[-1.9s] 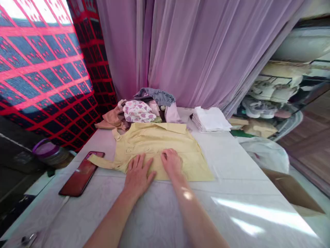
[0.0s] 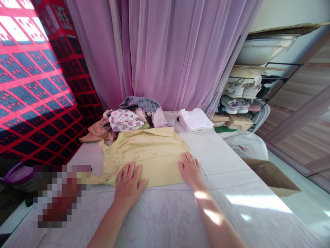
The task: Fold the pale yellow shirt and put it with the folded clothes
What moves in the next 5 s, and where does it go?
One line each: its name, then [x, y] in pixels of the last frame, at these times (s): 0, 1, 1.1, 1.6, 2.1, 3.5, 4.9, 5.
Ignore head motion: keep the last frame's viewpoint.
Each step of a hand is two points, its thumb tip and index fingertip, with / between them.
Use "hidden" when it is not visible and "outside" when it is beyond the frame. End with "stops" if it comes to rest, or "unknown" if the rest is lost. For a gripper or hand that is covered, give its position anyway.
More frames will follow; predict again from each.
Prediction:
left hand: [143, 179]/[140, 166] [149, 175]/[146, 163] [144, 176]/[141, 163] [141, 177]/[137, 164] [141, 177]/[137, 164] [141, 179]/[138, 166] [133, 145]/[134, 140] [130, 143]/[131, 135]
right hand: [181, 163]/[182, 155] [180, 162]/[181, 154] [180, 162]/[181, 155] [160, 170]/[157, 160] [160, 171]/[162, 160] [164, 138]/[166, 136] [178, 137]/[173, 132] [177, 132]/[174, 126]

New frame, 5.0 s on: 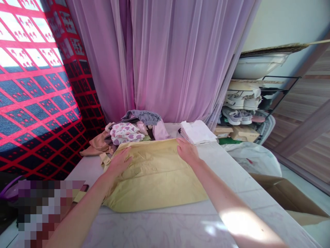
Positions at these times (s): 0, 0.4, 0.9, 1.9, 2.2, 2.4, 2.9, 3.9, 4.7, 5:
left hand: [130, 156]/[132, 148] [146, 167]/[145, 160] [146, 168]/[145, 161] [147, 168]/[145, 160] [147, 168]/[145, 160] [147, 169]/[146, 160] [147, 169]/[145, 160] [146, 167]/[144, 159] [171, 174]/[168, 164] [169, 174]/[166, 164]
right hand: [179, 145]/[176, 139] [152, 160]/[149, 155] [180, 147]/[181, 145] [159, 152]/[157, 152] [155, 149]/[153, 142] [154, 148]/[155, 147] [154, 146]/[155, 145] [173, 159]/[176, 153] [178, 161]/[180, 154] [178, 158]/[177, 151]

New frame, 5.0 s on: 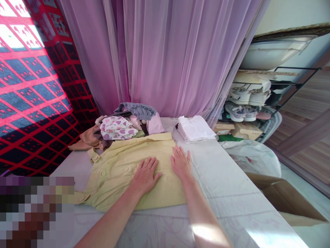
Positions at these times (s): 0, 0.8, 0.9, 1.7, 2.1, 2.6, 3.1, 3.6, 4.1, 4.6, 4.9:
right hand: [172, 156]/[172, 148] [170, 158]/[175, 151] [172, 158]/[177, 152] [163, 162]/[163, 154] [169, 159]/[174, 152] [167, 168]/[168, 160] [175, 168]/[178, 160] [170, 170]/[173, 161] [170, 165]/[171, 156] [181, 163]/[180, 157] [184, 159]/[183, 160]

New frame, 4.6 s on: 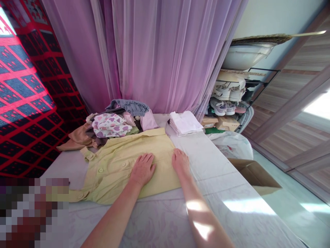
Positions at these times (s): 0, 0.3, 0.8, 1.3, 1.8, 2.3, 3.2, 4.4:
left hand: [154, 164]/[154, 156] [154, 164]/[154, 156] [156, 164]/[153, 155] [155, 167]/[151, 157] [152, 166]/[149, 157] [149, 157]/[146, 150] [132, 137]/[132, 136] [148, 149]/[146, 144]
right hand: [174, 154]/[174, 150] [177, 151]/[176, 152] [178, 151]/[177, 153] [170, 149]/[170, 142] [165, 154]/[167, 148] stops

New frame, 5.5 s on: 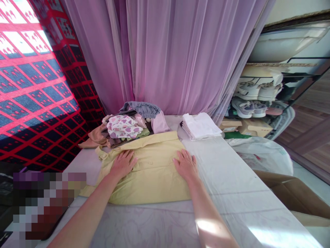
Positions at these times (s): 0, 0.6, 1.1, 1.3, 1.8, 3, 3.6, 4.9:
left hand: [135, 158]/[133, 152] [141, 162]/[140, 156] [158, 177]/[158, 165] [158, 178]/[158, 165] [156, 178]/[157, 166] stops
right hand: [175, 159]/[177, 152] [175, 159]/[177, 152] [176, 159]/[177, 152] [175, 159]/[177, 152] [176, 159]/[177, 152] [167, 150]/[169, 145] [169, 146]/[174, 141] [171, 154]/[175, 148]

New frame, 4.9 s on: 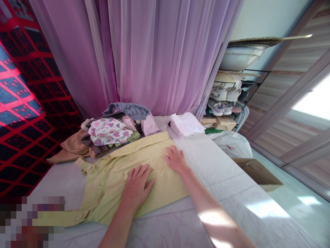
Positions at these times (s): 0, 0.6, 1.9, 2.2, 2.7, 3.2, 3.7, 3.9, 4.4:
left hand: [152, 180]/[151, 169] [152, 180]/[151, 169] [152, 180]/[151, 169] [152, 180]/[152, 169] [153, 182]/[154, 173] [129, 200]/[129, 186] [113, 197]/[115, 185] [115, 197]/[115, 185] [118, 198]/[118, 185]
right hand: [164, 155]/[167, 148] [163, 160]/[164, 152] [164, 179]/[163, 167] [173, 177]/[172, 165] [173, 176]/[172, 166] [177, 174]/[174, 167] [186, 162]/[182, 161] [183, 163]/[183, 163] [187, 161]/[186, 152]

